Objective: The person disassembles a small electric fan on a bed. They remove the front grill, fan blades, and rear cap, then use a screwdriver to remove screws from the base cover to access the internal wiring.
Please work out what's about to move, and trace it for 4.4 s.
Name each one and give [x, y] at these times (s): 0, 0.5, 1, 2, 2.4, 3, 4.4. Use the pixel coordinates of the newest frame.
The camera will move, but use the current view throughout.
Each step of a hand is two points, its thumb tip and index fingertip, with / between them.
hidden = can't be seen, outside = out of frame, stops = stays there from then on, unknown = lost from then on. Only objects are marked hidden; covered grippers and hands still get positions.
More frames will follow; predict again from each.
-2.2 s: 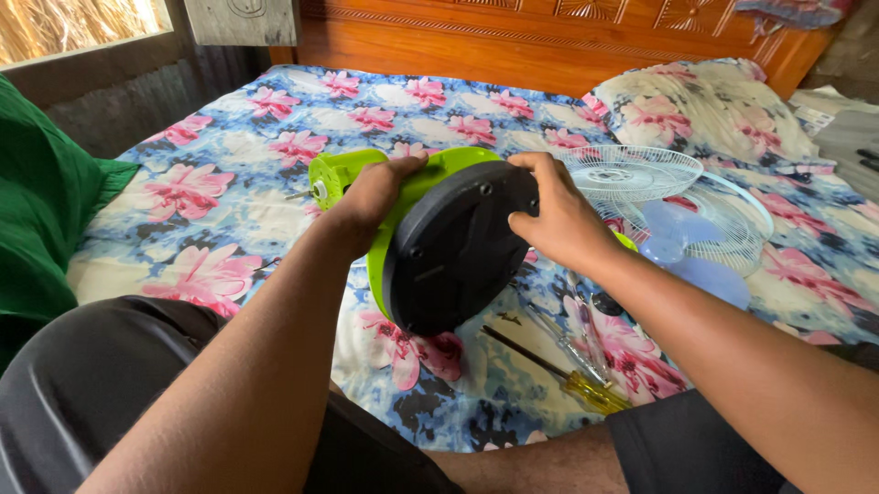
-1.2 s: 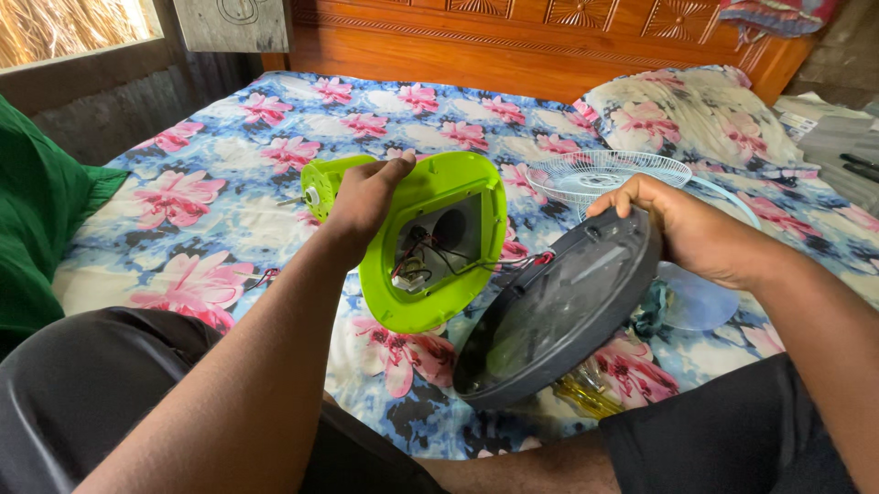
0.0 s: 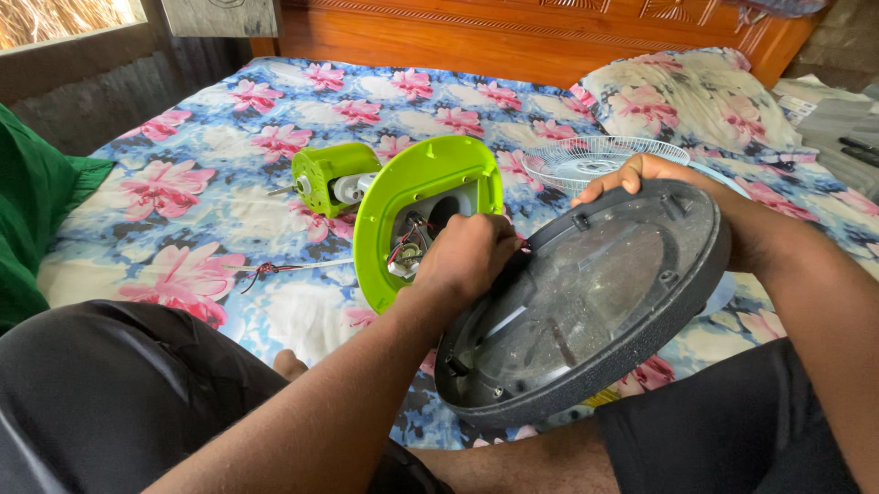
black round fan base cover: [584, 302] [566, 316] [661, 244] [754, 211] [638, 126] outside [143, 286]
white power cord with red and black wires: [521, 244] [510, 255] [501, 263] [520, 308] [515, 338] stops
left hand: [517, 241]/[510, 243] [514, 223]/[497, 216] [490, 255]/[486, 246] [513, 288]/[520, 266] [472, 128]/[518, 175] [109, 176]/[150, 191] [325, 138]/[300, 124]
right hand: [623, 193]/[622, 196] [615, 180]/[622, 197] [749, 126]/[716, 138] [783, 220]/[805, 179] [687, 161]/[718, 135] [334, 170]/[334, 122] [574, 251]/[561, 250]

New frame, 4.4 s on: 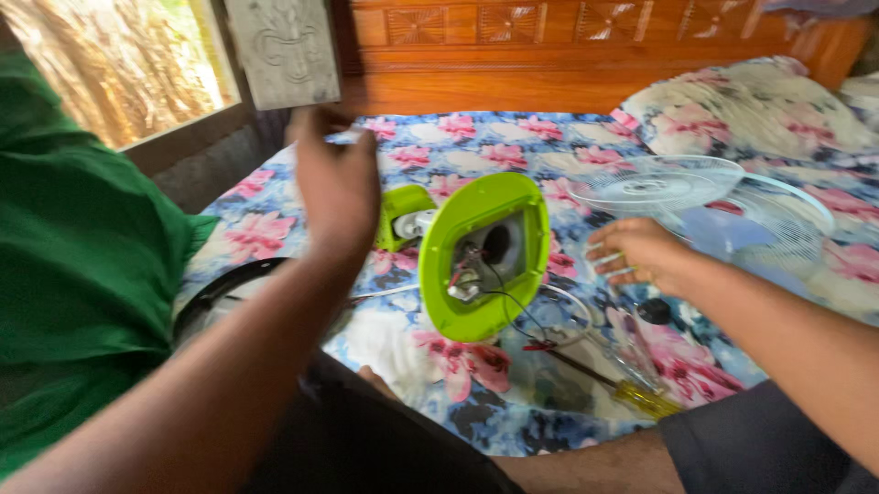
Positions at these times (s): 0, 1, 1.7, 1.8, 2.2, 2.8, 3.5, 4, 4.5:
white power cord with red and black wires: [560, 338] [517, 258] [513, 259] [514, 259] [510, 255] [515, 262] [523, 276] [524, 278] [535, 264]
left hand: [365, 136]/[342, 123] [514, 264]/[519, 272] [509, 262]/[515, 270] [508, 263]/[517, 270] [503, 261]/[514, 263] [510, 260]/[516, 268] [520, 271]/[524, 284] [519, 275]/[524, 284] [530, 267]/[541, 277]
right hand: [599, 241]/[586, 241] [526, 257]/[527, 254] [524, 258]/[525, 264] [524, 260]/[524, 262] [526, 254]/[525, 262] [529, 268]/[523, 265] [532, 275]/[531, 286] [533, 285]/[535, 294] [546, 269]/[547, 274]

